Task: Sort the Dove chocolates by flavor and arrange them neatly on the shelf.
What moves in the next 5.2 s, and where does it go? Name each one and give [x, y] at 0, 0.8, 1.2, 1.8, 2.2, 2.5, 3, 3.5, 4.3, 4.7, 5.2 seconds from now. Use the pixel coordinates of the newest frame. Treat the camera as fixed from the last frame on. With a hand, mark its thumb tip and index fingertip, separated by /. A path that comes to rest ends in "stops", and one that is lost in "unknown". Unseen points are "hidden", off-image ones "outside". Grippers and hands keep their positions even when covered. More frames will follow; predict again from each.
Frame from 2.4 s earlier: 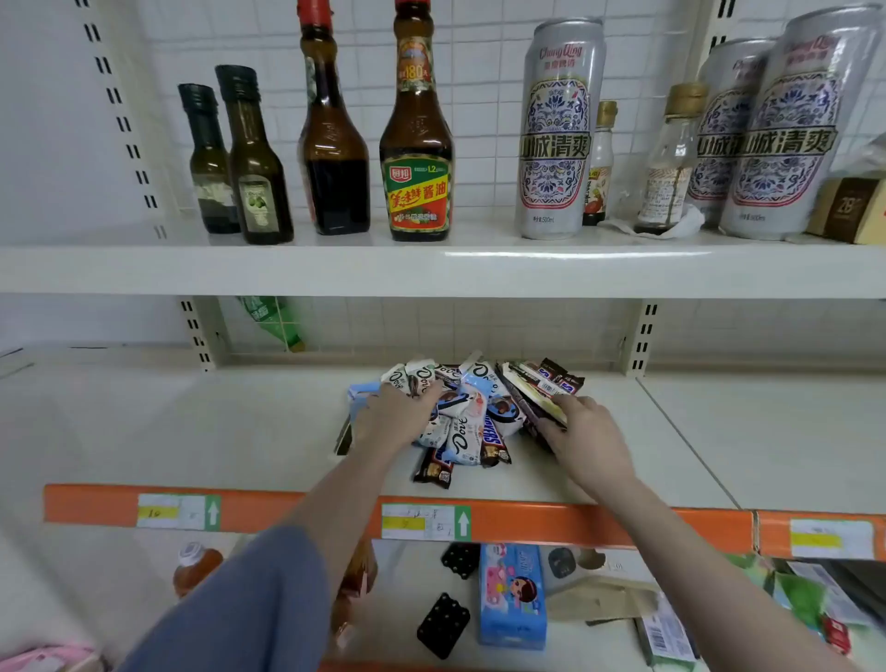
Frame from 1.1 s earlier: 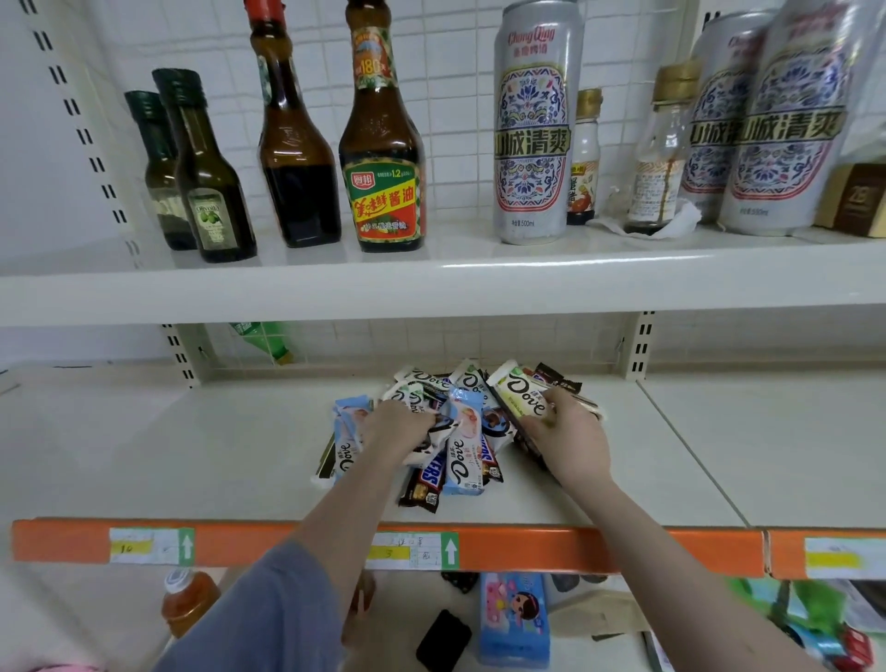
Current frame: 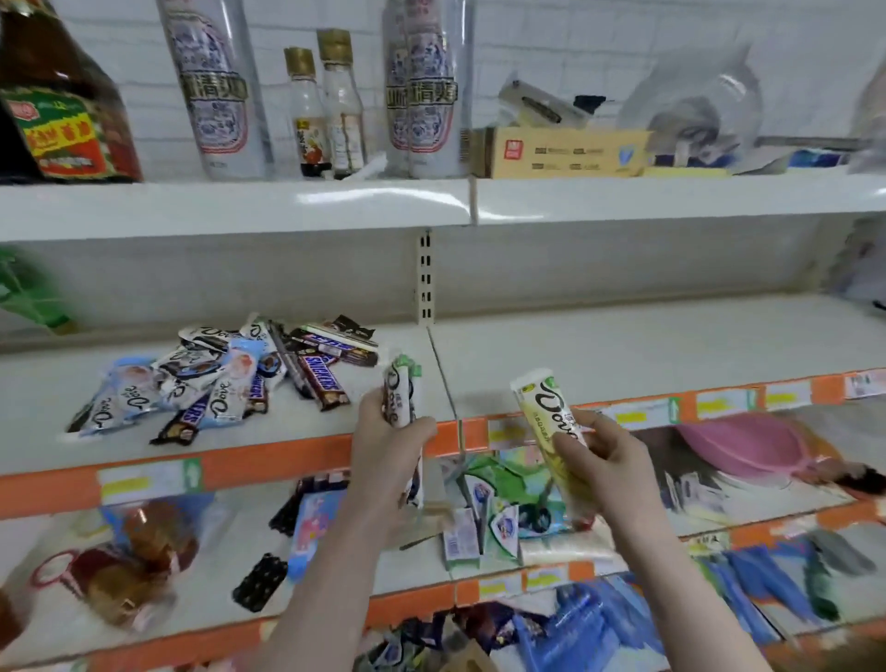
yellow Dove bar: [556, 432] [555, 334] [491, 326] [471, 324] [470, 323] [469, 320] [479, 321] stops
white Dove bar with blue swirl: [411, 402] [464, 358] [423, 364] [419, 351] [421, 358] [426, 363] [484, 346] [599, 337] [584, 340] [547, 320] [537, 323]
white Dove bar with blue swirl: [397, 405] [459, 358] [419, 362] [417, 348] [416, 354] [415, 354] [470, 343] [592, 335] [554, 360] [530, 365] [542, 356]
left hand: [435, 421]/[420, 390] [501, 361]/[476, 344] [460, 357]/[434, 341] [458, 339]/[434, 330] [456, 333]/[430, 331] [448, 326]/[428, 324] [503, 318]/[486, 311] [628, 311]/[618, 306] [587, 331]/[571, 333] [560, 336]/[552, 343] [572, 334]/[562, 326]
right hand: [549, 439]/[551, 423] [571, 335]/[562, 327] [500, 320]/[490, 313] [482, 317]/[473, 317] [485, 325]/[475, 318] [483, 315]/[475, 314] [553, 337]/[548, 336] [652, 352]/[649, 348] [632, 339]/[624, 318] [583, 317]/[570, 310] [574, 318]/[563, 315]

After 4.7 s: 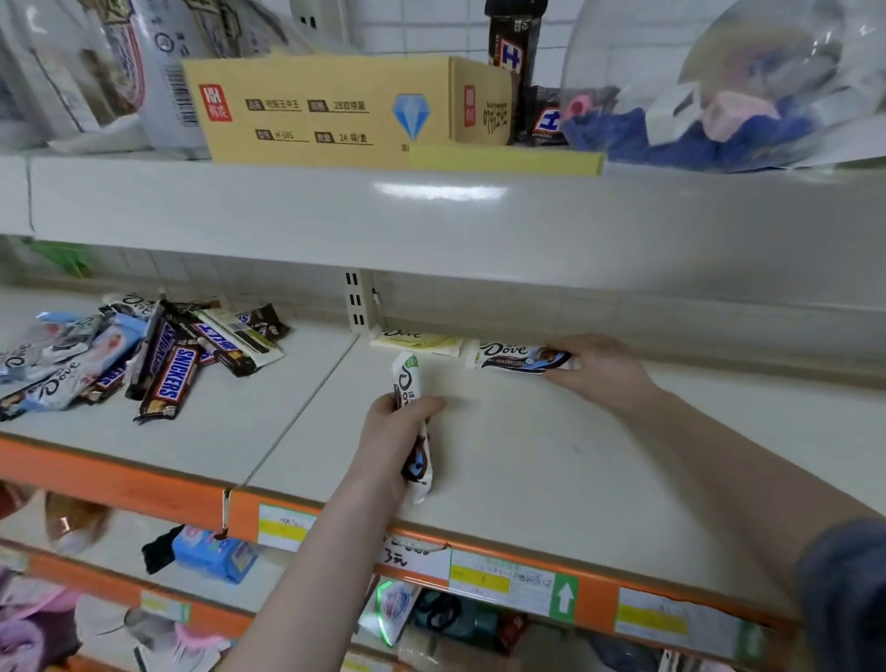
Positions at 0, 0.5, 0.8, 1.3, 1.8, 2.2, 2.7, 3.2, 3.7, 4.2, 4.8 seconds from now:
white Dove bar with blue swirl: [413, 427] [434, 419] [443, 433] [478, 408] [508, 420] [522, 378] [514, 367] [514, 366] [529, 366] stops
left hand: [444, 402]/[429, 408] [458, 404]/[454, 387] [472, 433]/[462, 388] [505, 384]/[489, 375] [497, 407]/[492, 402] [461, 403]/[441, 369] [462, 429]/[443, 400] [457, 423]/[436, 395] [291, 423]/[273, 413] [78, 398]/[30, 373] [82, 332]/[46, 348]
right hand: [548, 370]/[533, 356] [550, 366]/[539, 356] [543, 352]/[538, 346] [512, 436]/[510, 418] [530, 451]/[529, 409] [549, 401]/[547, 369] [531, 380]/[528, 360] [540, 372]/[534, 361] [385, 416]/[399, 387] [153, 377]/[184, 357] [139, 356]/[187, 348]

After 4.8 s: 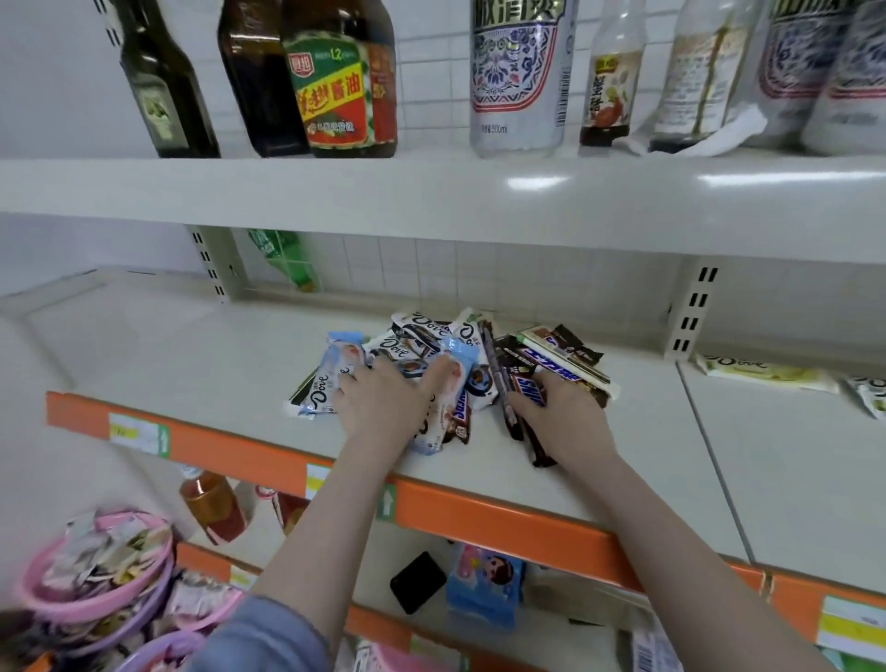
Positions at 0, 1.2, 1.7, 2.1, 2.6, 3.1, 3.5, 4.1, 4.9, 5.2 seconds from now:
Snickers bar: [532, 412] [530, 419] [536, 414] [536, 417] [555, 416] [826, 459] outside outside outside outside
white Dove bar with blue swirl: [397, 356] [397, 382] [356, 389] [369, 409] [366, 419] [610, 448] outside outside outside outside
white Dove bar with orange swirl: hidden hidden hidden [377, 369] [356, 359] [593, 342] outside outside outside outside
left hand: [445, 360]/[376, 374] [429, 363]/[399, 366] [378, 379]/[366, 371] [384, 394]/[387, 387] [396, 390]/[391, 387] [641, 412]/[642, 406] outside outside outside outside
right hand: [508, 388]/[532, 377] [511, 393]/[517, 376] [529, 387]/[536, 354] [529, 392]/[540, 359] [544, 384]/[558, 344] [815, 428]/[816, 398] outside outside outside outside

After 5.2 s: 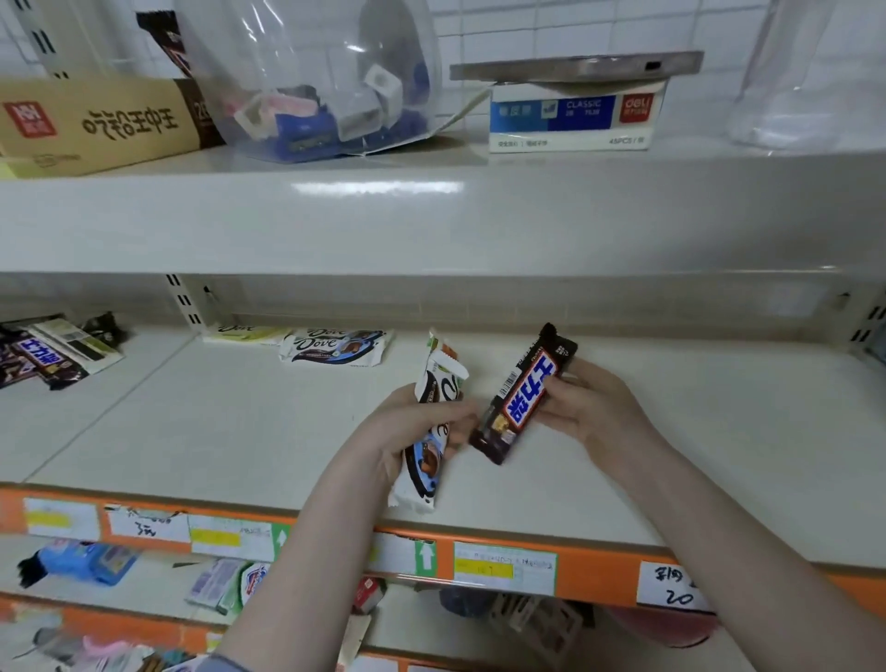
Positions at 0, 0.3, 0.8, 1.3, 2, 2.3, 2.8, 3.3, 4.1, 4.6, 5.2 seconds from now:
Snickers bar: [523, 394] [505, 416] [477, 403] [446, 346] [444, 340] [453, 340] stops
white Dove bar with blue swirl: [431, 432] [405, 405] [389, 421] [335, 435] [343, 424] [354, 408] [395, 419] [364, 427] [311, 357] [321, 357] [322, 362]
white Dove bar with orange swirl: [442, 355] [406, 327] [380, 346] [299, 387] [303, 381] [298, 377] [313, 416] [271, 434] [232, 355] [240, 359] [259, 368]
left hand: [481, 411]/[471, 405] [452, 375]/[444, 371] [418, 394]/[412, 390] [308, 375]/[342, 395] [324, 373]/[357, 375] [338, 366]/[356, 360] [349, 395]/[352, 387] [313, 416]/[314, 405] [251, 349]/[253, 348] [255, 359]/[266, 356] [251, 388]/[252, 381]
right hand: [540, 381]/[532, 366] [492, 385]/[478, 374] [482, 424]/[470, 386] [456, 352]/[449, 338] [453, 340]/[451, 323] [400, 398]/[393, 391] [432, 411]/[414, 402] [393, 454]/[381, 405] [338, 381]/[341, 356] [351, 377]/[350, 350] [341, 360]/[344, 346]

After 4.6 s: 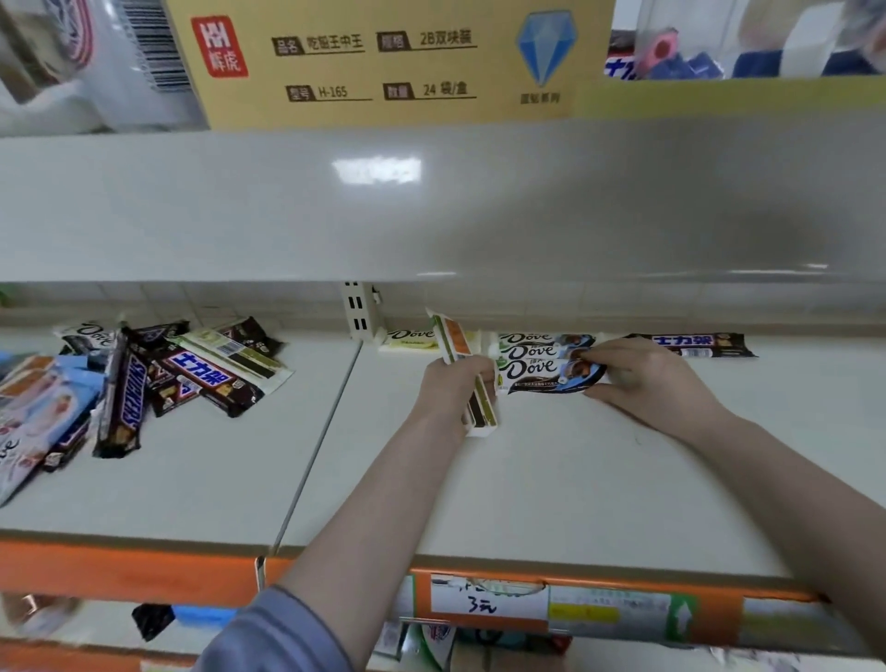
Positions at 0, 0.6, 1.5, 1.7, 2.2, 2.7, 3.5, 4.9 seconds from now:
white Dove bar with orange swirl: [464, 374] [550, 388] outside outside outside [861, 346] [841, 349] hidden
left hand: [493, 374]/[487, 368] [546, 414]/[539, 405] outside outside outside [845, 347]/[830, 332] [806, 354]/[775, 343] [28, 536]/outside
right hand: [589, 392]/[583, 360] [639, 376]/[627, 358] outside outside outside outside/[880, 328] outside/[861, 343] [197, 494]/[229, 437]

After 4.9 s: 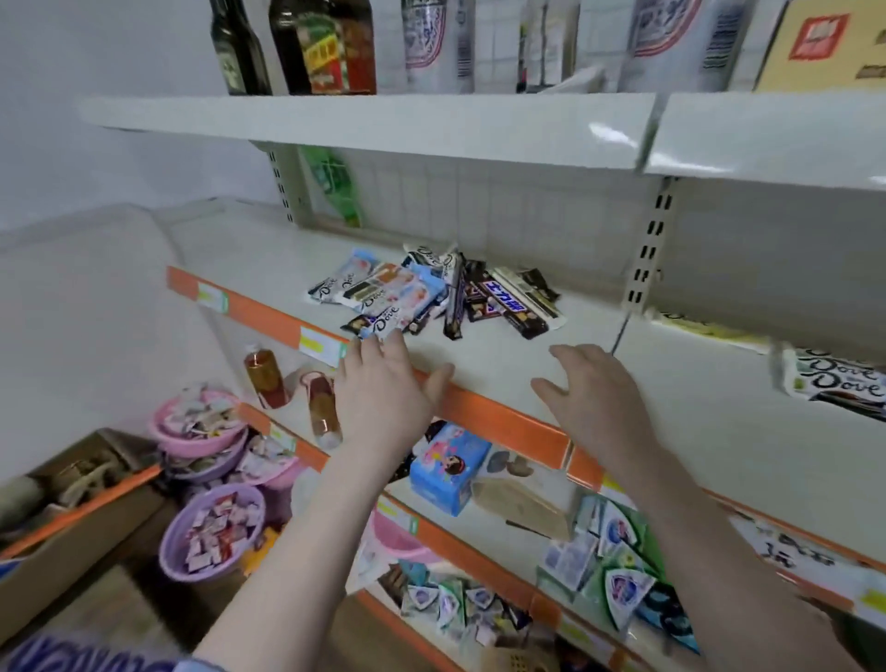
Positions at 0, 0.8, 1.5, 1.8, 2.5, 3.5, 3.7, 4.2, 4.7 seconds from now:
Snickers bar: [455, 298] [430, 269] [444, 285] [445, 285] [459, 289] [505, 328] [539, 391] outside outside
bunch of light blue Dove bars: [404, 302] [397, 302] [404, 300] [408, 288] [397, 285] [389, 319] [419, 382] [771, 521] outside
left hand: [447, 358]/[390, 327] [415, 311]/[376, 274] [419, 320]/[409, 280] [406, 312]/[393, 272] [408, 322]/[382, 303] [427, 322]/[419, 313] [439, 337]/[451, 354] [785, 489]/[783, 496] outside
right hand: [536, 373]/[553, 344] [443, 296]/[454, 302] [474, 303]/[477, 301] [473, 301]/[475, 294] [495, 305]/[497, 298] [548, 348]/[543, 332] [596, 408]/[587, 386] outside outside

